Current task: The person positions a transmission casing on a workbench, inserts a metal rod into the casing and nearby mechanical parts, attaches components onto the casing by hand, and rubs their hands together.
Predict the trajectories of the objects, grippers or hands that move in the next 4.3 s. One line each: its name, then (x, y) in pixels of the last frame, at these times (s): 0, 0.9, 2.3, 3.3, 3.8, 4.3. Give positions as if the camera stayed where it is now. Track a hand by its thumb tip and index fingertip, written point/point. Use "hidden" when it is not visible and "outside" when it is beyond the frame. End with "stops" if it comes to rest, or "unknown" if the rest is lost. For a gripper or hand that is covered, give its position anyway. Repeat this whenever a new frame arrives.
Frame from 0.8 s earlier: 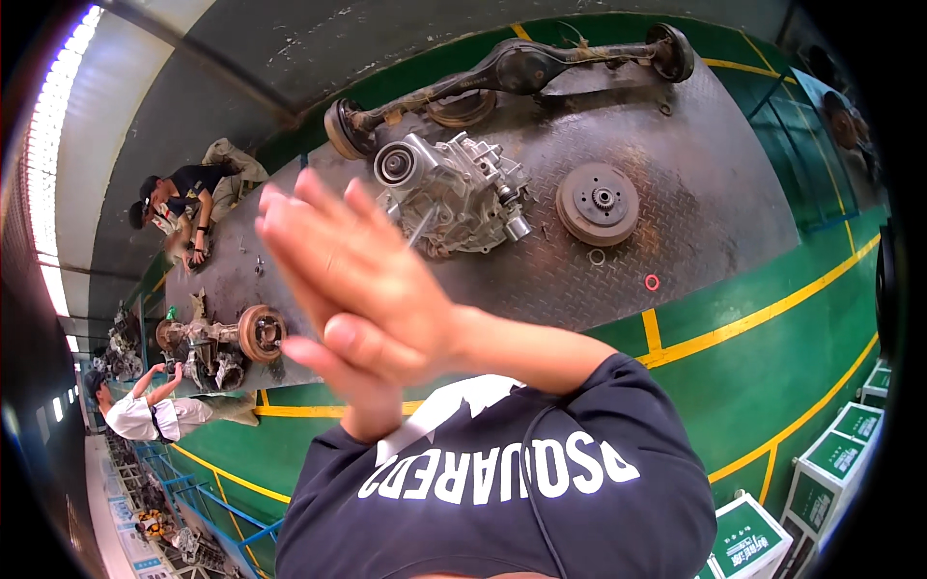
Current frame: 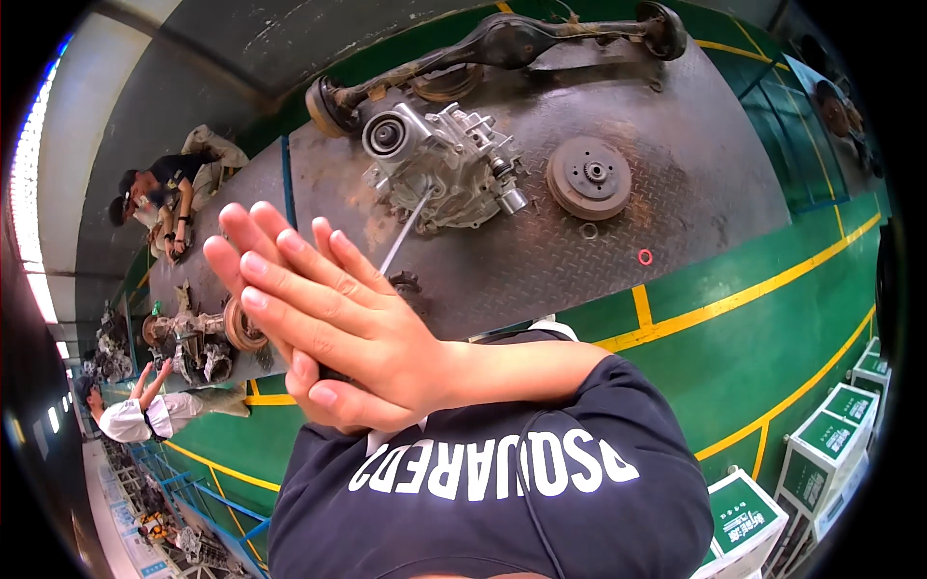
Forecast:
long metal rod with dark handle (screwdriver): (388, 262) hidden (380, 223) (332, 257) (284, 370) (441, 297)
left hand: (250, 338)/(225, 212) (270, 202)/(286, 106) (360, 233)/(286, 128) (293, 182)/(273, 112) (289, 378)/(310, 324) (387, 281)/(404, 281)
right hand: (322, 381)/(257, 293) (264, 158)/(234, 66) (556, 188)/(573, 111) (398, 236)/(391, 104) (312, 322)/(314, 198) (477, 310)/(473, 300)

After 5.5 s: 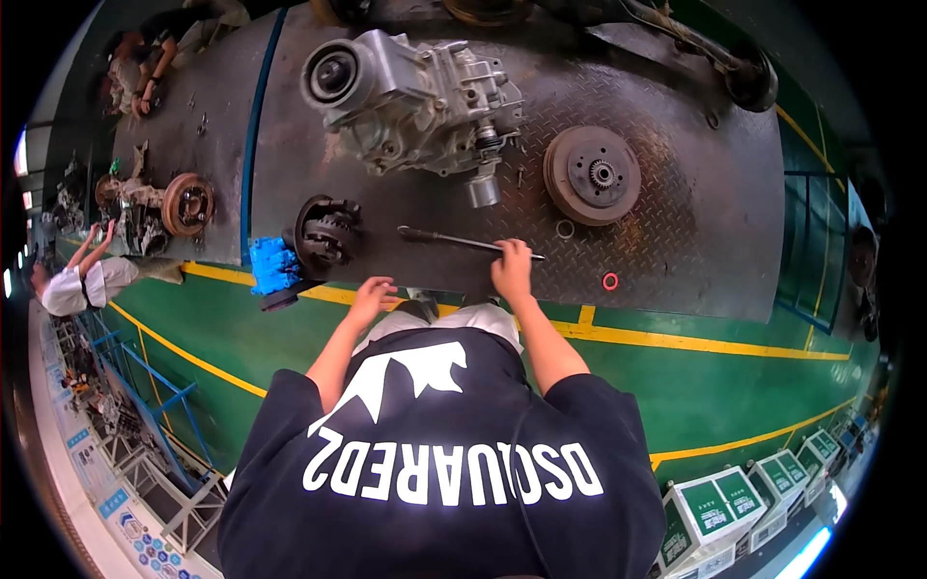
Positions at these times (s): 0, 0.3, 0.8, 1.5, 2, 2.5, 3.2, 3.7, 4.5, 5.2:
left hand: (386, 285)/(391, 281) (351, 329)/(356, 326) (346, 388)/(351, 387) (280, 401)/(284, 399) (231, 334)/(234, 330) (212, 360)/(216, 359) (198, 410)/(202, 409) (163, 392)/(166, 391) (144, 374)/(145, 375) (102, 359)/(103, 359)
right hand: (504, 261)/(501, 246) (558, 291)/(559, 280) (376, 312)/(375, 306) (315, 296)/(322, 276) (284, 304)/(277, 286) (254, 294)/(257, 283) (72, 375)/(70, 379) (64, 392)/(61, 392) (58, 359)/(53, 358) (63, 364)/(60, 366)

